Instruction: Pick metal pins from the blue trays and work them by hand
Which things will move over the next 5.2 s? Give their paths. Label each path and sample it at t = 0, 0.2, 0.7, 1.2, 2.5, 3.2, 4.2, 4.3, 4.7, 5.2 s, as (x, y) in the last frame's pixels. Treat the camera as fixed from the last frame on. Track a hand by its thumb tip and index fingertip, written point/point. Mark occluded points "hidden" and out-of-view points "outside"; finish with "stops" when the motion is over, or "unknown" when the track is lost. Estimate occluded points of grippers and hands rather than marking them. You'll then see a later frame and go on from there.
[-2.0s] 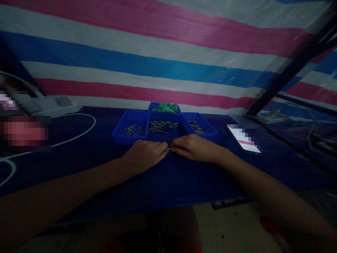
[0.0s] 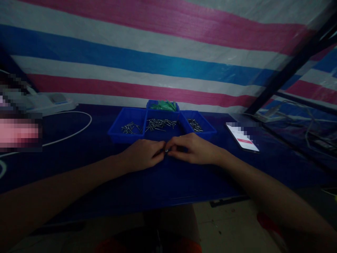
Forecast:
thin metal pin: (166, 150) (166, 150) (171, 141) (168, 142) hidden hidden hidden hidden hidden hidden
left hand: (163, 153)/(161, 155) (163, 154)/(160, 156) (163, 147)/(160, 146) (161, 146)/(158, 146) (161, 151)/(155, 152) (161, 151)/(154, 149) (159, 148)/(156, 149) (160, 147)/(157, 149) (165, 146)/(164, 142) (165, 149)/(166, 147)
right hand: (171, 155)/(167, 153) (171, 152)/(168, 151) (182, 142)/(178, 142) (180, 149)/(176, 148) (164, 145)/(161, 134) (165, 147)/(162, 138) (172, 148)/(166, 147) (172, 147)/(170, 146) (170, 144)/(170, 146) (170, 150)/(171, 151)

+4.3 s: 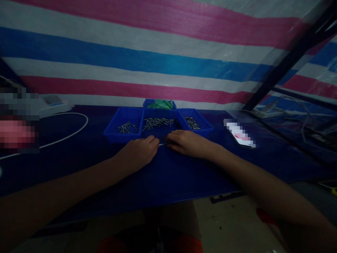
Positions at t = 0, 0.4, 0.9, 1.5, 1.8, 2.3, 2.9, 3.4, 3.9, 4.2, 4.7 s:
left hand: (157, 146)/(155, 148) (162, 145)/(161, 141) (161, 148)/(163, 145) (160, 150)/(161, 146) (161, 150)/(160, 148) (161, 149)/(162, 147) (160, 151)/(161, 149) (159, 149)/(159, 148) (159, 145)/(158, 147) (161, 145)/(160, 145) (161, 146)/(158, 148)
right hand: (170, 146)/(167, 145) (167, 143)/(167, 145) (166, 149)/(168, 149) (169, 149)/(171, 151) (169, 149)/(171, 152) (169, 150)/(171, 152) (170, 150)/(170, 152) (169, 149)/(171, 152) (170, 144)/(171, 146) (170, 144)/(171, 147) (173, 143)/(172, 144)

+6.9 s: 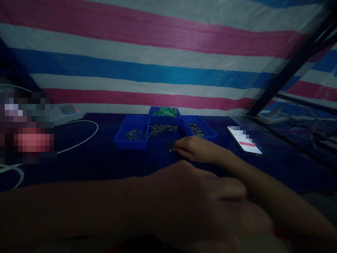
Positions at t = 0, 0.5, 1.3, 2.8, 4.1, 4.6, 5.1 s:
thin metal pin: (171, 150) (168, 148) (163, 157) (165, 151) (166, 150) (168, 145) hidden
left hand: (230, 239)/(238, 221) (161, 161)/(156, 166) (161, 159)/(161, 158) (157, 153)/(158, 153) (159, 153)/(155, 155) (160, 154)/(155, 155) (157, 158)/(153, 159)
right hand: (176, 152)/(177, 155) (175, 148)/(176, 152) (169, 160)/(169, 160) (175, 152)/(175, 153) (174, 152)/(177, 154) (179, 146)/(177, 147) (199, 119)/(199, 120)

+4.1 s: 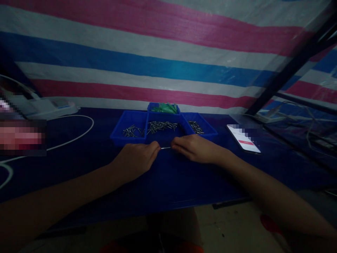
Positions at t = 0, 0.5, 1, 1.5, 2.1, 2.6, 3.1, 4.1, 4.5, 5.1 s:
right hand: (174, 149)/(177, 152) (180, 144)/(177, 145) (201, 116)/(200, 118) (165, 146)/(162, 137) (161, 147)/(160, 134) (161, 147)/(159, 135) (161, 147)/(158, 134) (162, 147)/(159, 135) stops

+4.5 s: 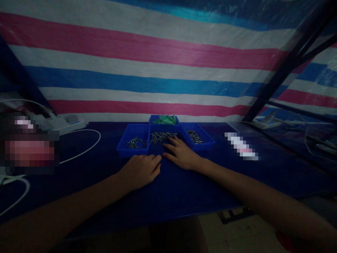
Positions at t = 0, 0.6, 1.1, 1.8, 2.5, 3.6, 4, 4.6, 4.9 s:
left hand: (159, 165)/(157, 165) (159, 165)/(157, 165) (159, 165)/(156, 166) (159, 163)/(156, 166) (160, 164)/(157, 166) (163, 165)/(168, 163) (160, 170)/(161, 170) (161, 167)/(164, 166) (162, 166)/(163, 167)
right hand: (164, 155)/(163, 144) (165, 156)/(163, 146) (171, 151)/(169, 152) (170, 161)/(162, 161) (169, 163)/(168, 163) (168, 166)/(171, 167) (169, 175)/(169, 170) (170, 167)/(173, 169) (170, 167)/(173, 170)

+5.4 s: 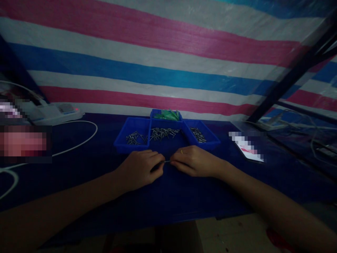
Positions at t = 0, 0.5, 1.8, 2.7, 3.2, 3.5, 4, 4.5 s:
left hand: (163, 165)/(164, 165) (168, 166)/(171, 162) (165, 165)/(166, 161) (161, 161)/(159, 162) stops
right hand: (174, 166)/(173, 166) (171, 165)/(175, 166) (174, 164)/(175, 163) (177, 161)/(176, 160) stops

